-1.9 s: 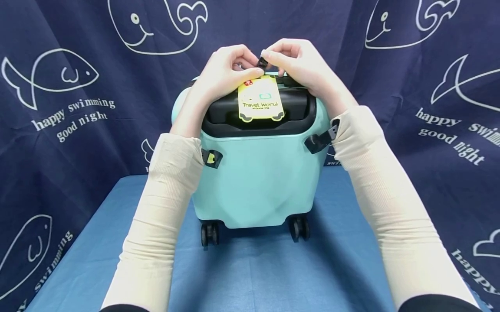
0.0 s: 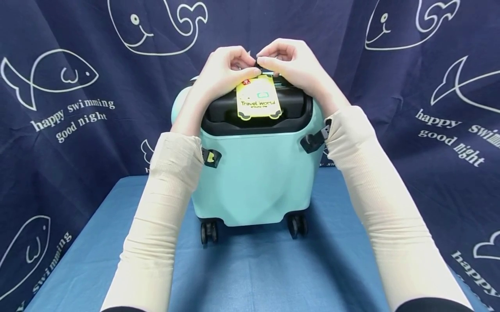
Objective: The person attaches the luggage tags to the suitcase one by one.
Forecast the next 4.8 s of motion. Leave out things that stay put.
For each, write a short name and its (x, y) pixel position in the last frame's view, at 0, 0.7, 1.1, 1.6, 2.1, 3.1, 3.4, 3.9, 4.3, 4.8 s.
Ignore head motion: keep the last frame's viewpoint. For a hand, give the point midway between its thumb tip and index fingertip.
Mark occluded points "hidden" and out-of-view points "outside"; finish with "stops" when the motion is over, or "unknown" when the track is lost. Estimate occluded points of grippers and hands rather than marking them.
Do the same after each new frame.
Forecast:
left hand: (261, 68) (261, 68) (261, 68) (263, 69) (260, 68) (261, 70) (259, 62) (232, 85) (247, 103) (247, 105)

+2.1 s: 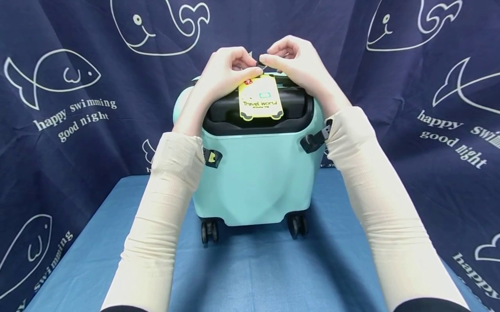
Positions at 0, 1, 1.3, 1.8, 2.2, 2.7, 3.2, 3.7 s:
left hand: (262, 69) (263, 71) (260, 62) (234, 85) (248, 104) (248, 105) stops
right hand: (269, 57) (271, 57) (270, 56) (270, 56) (269, 56) (265, 53) (264, 63) (263, 66)

